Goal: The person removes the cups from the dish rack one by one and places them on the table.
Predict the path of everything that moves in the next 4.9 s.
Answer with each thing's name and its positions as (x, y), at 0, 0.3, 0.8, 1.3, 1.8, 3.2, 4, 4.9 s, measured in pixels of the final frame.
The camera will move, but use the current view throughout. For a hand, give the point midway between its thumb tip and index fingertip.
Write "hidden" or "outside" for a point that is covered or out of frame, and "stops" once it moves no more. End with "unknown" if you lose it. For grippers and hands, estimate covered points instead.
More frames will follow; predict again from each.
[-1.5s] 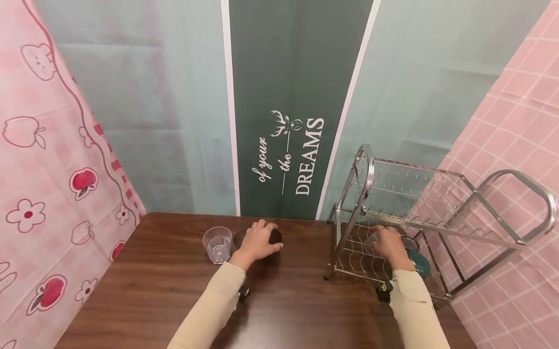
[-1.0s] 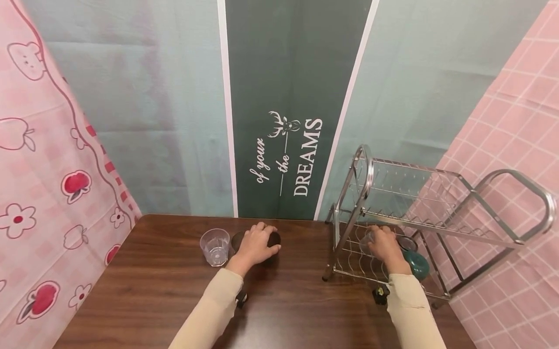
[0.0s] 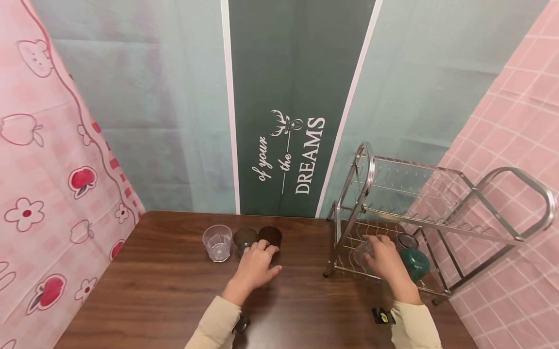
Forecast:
small clear glass: (364, 252) (361, 256) (353, 262) (340, 267) (321, 269) (291, 266) (261, 270) (234, 267)
left hand: (284, 261) (290, 265) (297, 268) (302, 268) (306, 267) (290, 265) (270, 270) (245, 266)
right hand: (373, 248) (370, 252) (361, 257) (348, 264) (334, 266) (328, 275) (350, 274) (380, 269)

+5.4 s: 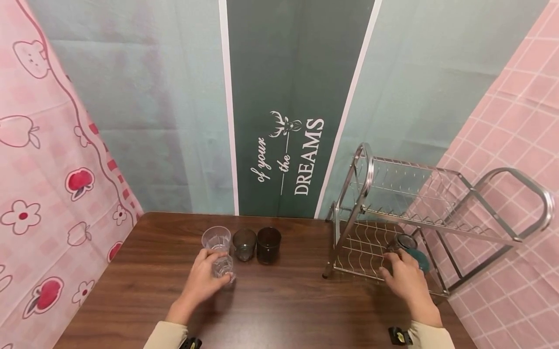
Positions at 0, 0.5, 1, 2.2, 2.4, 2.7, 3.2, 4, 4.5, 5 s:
small clear glass: (223, 269) (216, 269) (214, 270) stops
teal green cup: (414, 264) (414, 264) (406, 268) (405, 267) (404, 266) (406, 263) (399, 262) (387, 264) (375, 270) (360, 273)
left hand: (232, 268) (226, 268) (223, 268) (222, 271) (223, 266) (222, 263) (232, 266) (247, 266) (255, 268) (264, 269)
right hand: (392, 266) (403, 258) (413, 253) (416, 259) (415, 255) (419, 251) (409, 251) (397, 255) (383, 260) (367, 263)

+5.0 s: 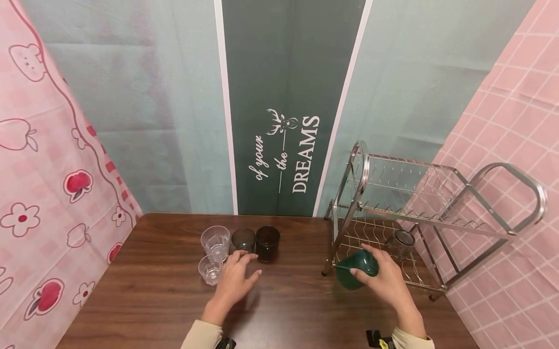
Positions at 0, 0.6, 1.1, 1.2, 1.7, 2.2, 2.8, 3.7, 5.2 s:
teal green cup: (356, 269) (340, 269) (327, 264) (326, 264) (313, 268) (305, 269) (302, 271) (274, 272) (247, 264)
left hand: (263, 267) (275, 270) (283, 268) (284, 268) (290, 270) (292, 268) (291, 271) (276, 270) (257, 263)
right hand: (364, 260) (348, 261) (340, 258) (339, 258) (329, 260) (321, 262) (320, 264) (343, 275) (386, 255)

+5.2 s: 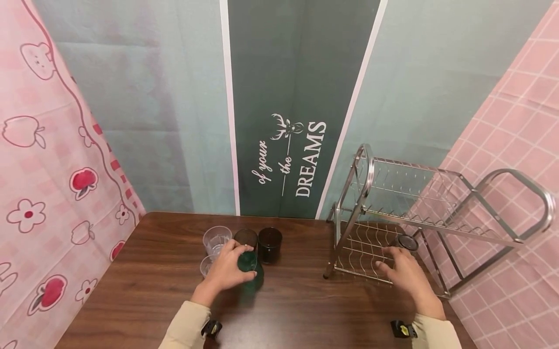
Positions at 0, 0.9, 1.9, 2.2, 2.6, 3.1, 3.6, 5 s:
smoky gray tumbler: (404, 247) (404, 247) (399, 248) (400, 247) (400, 247) (399, 245) (391, 249) (367, 263)
left hand: (258, 264) (256, 258) (253, 257) (253, 257) (254, 256) (252, 251) (259, 257) (282, 264)
right hand: (389, 259) (405, 247) (408, 246) (409, 246) (411, 245) (409, 243) (400, 248) (375, 260)

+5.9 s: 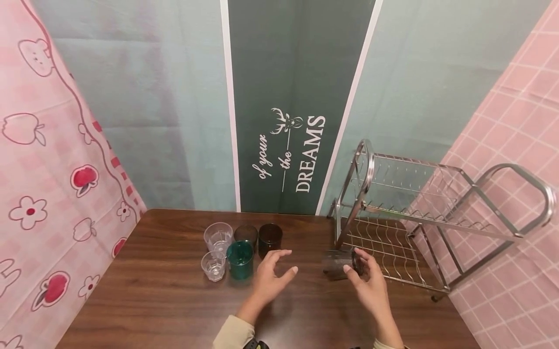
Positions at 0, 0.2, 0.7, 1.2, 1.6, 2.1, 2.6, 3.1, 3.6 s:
smoky gray tumbler: (341, 264) (332, 263) (316, 266) (314, 266) (309, 261) (288, 256) (277, 258) (276, 262) (274, 262)
left hand: (300, 263) (303, 264) (310, 265) (309, 264) (304, 261) (292, 254) (289, 260) stops
right hand: (358, 261) (351, 261) (336, 264) (335, 263) (337, 262) (321, 268) (310, 264) (307, 261) (302, 259)

